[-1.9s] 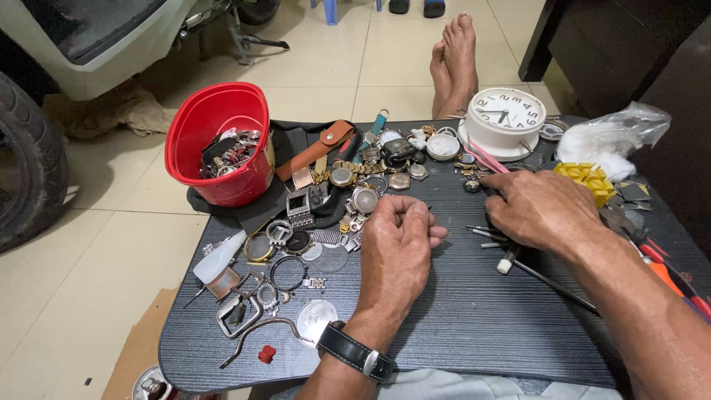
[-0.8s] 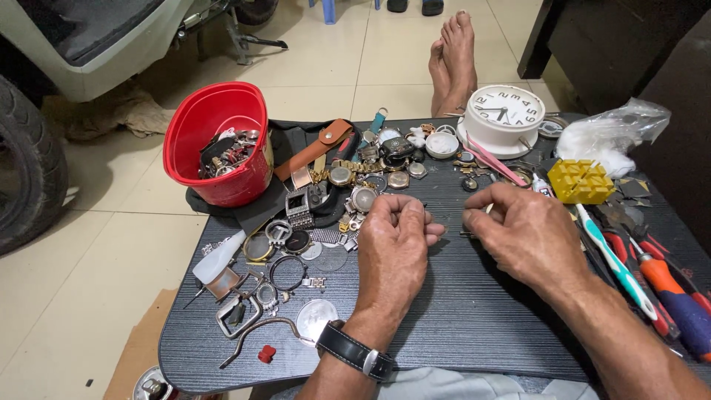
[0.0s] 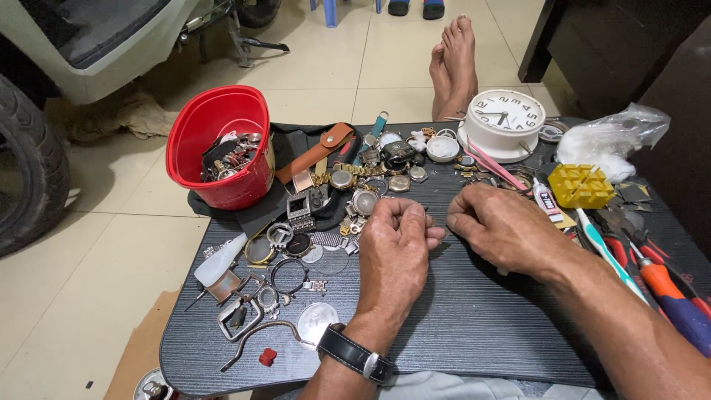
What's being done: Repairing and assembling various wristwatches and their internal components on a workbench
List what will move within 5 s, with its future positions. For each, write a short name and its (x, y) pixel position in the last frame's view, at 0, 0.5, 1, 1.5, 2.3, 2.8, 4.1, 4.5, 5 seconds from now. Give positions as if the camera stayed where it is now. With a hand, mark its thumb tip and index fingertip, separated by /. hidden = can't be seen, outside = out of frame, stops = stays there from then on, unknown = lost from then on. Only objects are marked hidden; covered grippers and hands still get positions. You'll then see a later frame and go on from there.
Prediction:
metal link watch bracelet: hidden hidden hidden (412, 253) (436, 211) hidden hidden hidden hidden
left hand: (413, 209)/(420, 212) (414, 209)/(420, 213) (414, 211)/(421, 214) (391, 193)/(401, 195) (419, 201)/(426, 205) (409, 204)/(417, 206) (395, 203)/(403, 204) (414, 203)/(422, 208) (428, 208)/(436, 213)
right hand: (457, 226)/(462, 229) (458, 217)/(463, 223) (454, 224)/(448, 222) (462, 219)/(447, 212) (446, 214)/(440, 193) (454, 215)/(443, 204) (439, 221)/(445, 227) (463, 216)/(446, 208) (438, 209)/(427, 214)

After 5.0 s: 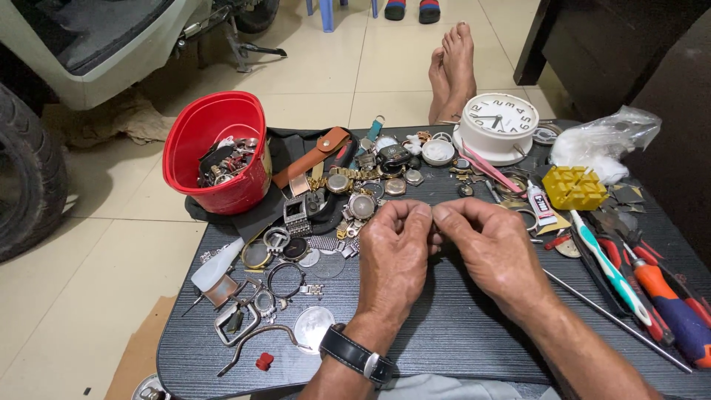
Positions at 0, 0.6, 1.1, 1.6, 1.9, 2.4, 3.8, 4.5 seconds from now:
metal link watch bracelet: hidden hidden hidden (452, 247) (449, 240) (442, 229) hidden (433, 230)
left hand: (423, 211)/(431, 216) (437, 211)/(439, 217) (444, 231)/(448, 237) (445, 235)/(447, 239) (441, 238)/(445, 245) (420, 212)/(428, 216) stops
right hand: (433, 212)/(423, 217) (450, 217)/(442, 225) (462, 229)/(461, 245) (467, 239)/(467, 249) (461, 244)/(460, 251) (457, 223)/(454, 210) (447, 225)/(443, 226) (443, 221)/(436, 221)

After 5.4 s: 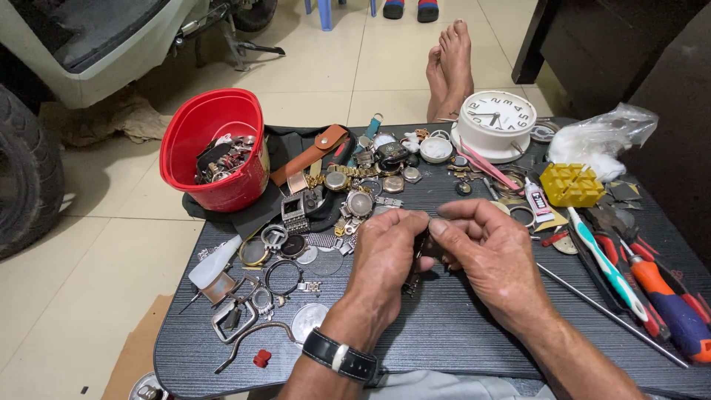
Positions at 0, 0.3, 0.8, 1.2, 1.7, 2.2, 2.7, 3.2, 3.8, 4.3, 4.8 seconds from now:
metal link watch bracelet: (420, 256) (416, 261) (418, 241) (417, 241) (426, 240) (436, 241) (436, 239) (432, 233) (427, 225) (425, 227) (401, 235)
small watchmaker's hammer: (601, 308) (601, 308) (601, 308) (601, 308) (529, 248) (465, 227) (453, 228) (449, 233) (513, 214) (566, 275) (566, 275)
left hand: (423, 219)/(431, 226) (429, 224)/(431, 235) (419, 247)/(430, 237) (428, 243)/(428, 244) (430, 246)/(428, 243) (432, 249)/(427, 244) (433, 248)/(426, 243) (431, 248)/(425, 246) (429, 230)/(430, 231) (435, 230)/(431, 229) (382, 186)/(380, 185)
right hand: (435, 226)/(440, 211) (435, 229)/(431, 214) (433, 231)/(431, 229) (507, 237)/(513, 233) (551, 259)/(556, 279) (479, 243)/(482, 240) (468, 243)/(470, 238) (461, 248)/(467, 249) (529, 225)/(532, 227) (473, 234)/(466, 232) (423, 269)/(421, 230)

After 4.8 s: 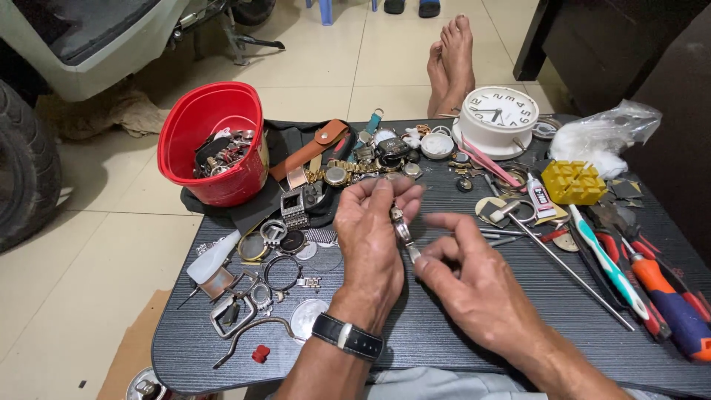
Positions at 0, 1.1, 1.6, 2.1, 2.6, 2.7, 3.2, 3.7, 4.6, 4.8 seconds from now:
metal link watch bracelet: (403, 231) (405, 218) (423, 221) (458, 248) (471, 262) (473, 264) (454, 286) (449, 270) (458, 253) (457, 249)
left hand: (384, 181)/(382, 180) (351, 162)/(346, 166) (377, 180)/(364, 176) (424, 248)/(419, 224) (419, 240)/(423, 237) (417, 238)/(420, 239) (418, 242)/(425, 235) (412, 234)/(421, 227) (436, 223)/(439, 219) (433, 230)/(433, 218)
right hand: (425, 266)/(423, 227) (426, 244)/(427, 227) (470, 229)/(456, 215) (487, 230)/(465, 217) (495, 216)/(475, 214) (494, 219)/(473, 215) (470, 238)/(453, 225) (467, 250)/(458, 239) (468, 247)/(472, 215) (478, 239)/(478, 214)

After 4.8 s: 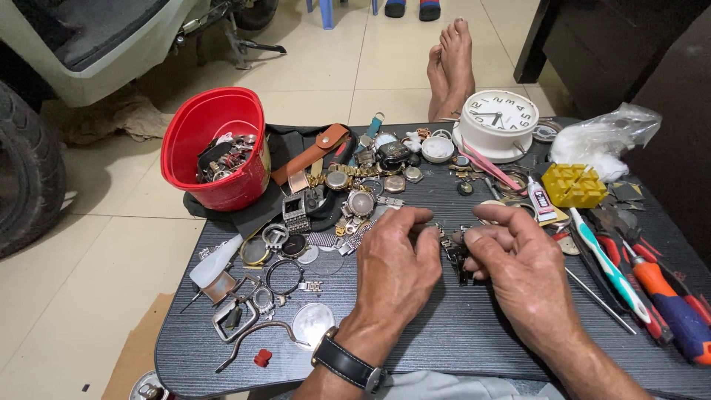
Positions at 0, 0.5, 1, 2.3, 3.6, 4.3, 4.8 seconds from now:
metal link watch bracelet: (454, 251) (472, 242) (478, 239) (457, 260) (448, 240) (454, 263) (464, 274)
left hand: (429, 233)/(429, 221) (467, 269)/(463, 258) (446, 258)/(450, 255) (415, 229)/(416, 216) (416, 226)/(419, 207) (441, 212)/(426, 219) (497, 211)/(468, 194)
right hand: (475, 241)/(475, 216) (493, 228)/(494, 207) (511, 222)/(512, 204) (508, 237)/(499, 224) (482, 280)/(469, 274) stops

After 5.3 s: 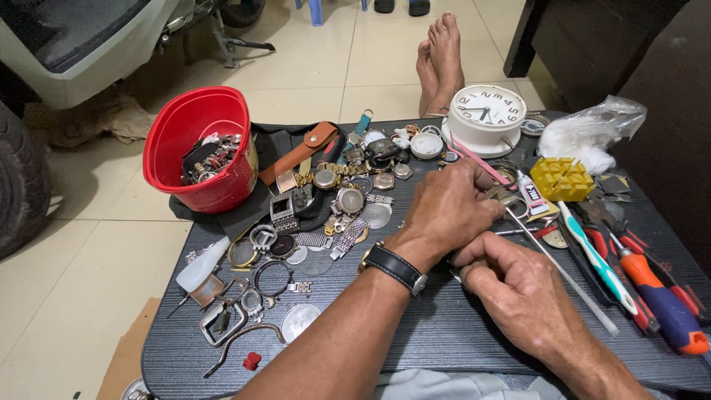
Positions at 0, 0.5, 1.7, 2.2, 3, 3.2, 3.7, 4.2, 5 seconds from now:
metal link watch bracelet: (453, 272) (453, 272) (447, 254) (426, 235) (419, 226) (419, 227) (427, 230) stops
small watchmaker's hammer: (554, 263) (540, 237) stops
round silver watch case: (350, 200) (350, 200) (350, 200) (350, 200) (356, 199) (337, 182) (330, 185) hidden hidden
left hand: (492, 208)/(486, 194) (504, 181)/(505, 166) (439, 207)/(430, 212) (403, 237)/(407, 228) (355, 202)/(343, 211) (338, 190)/(327, 197) (332, 189)/(322, 200) (360, 193)/(356, 180) (404, 174)/(394, 175)
right hand: (471, 275)/(460, 276) (471, 276)/(458, 276) (465, 275)/(458, 256) (454, 275)/(446, 264) (453, 274)/(446, 266) (454, 274)/(447, 265) (470, 252)/(463, 240) (461, 243)/(455, 231) (458, 247)/(452, 237)

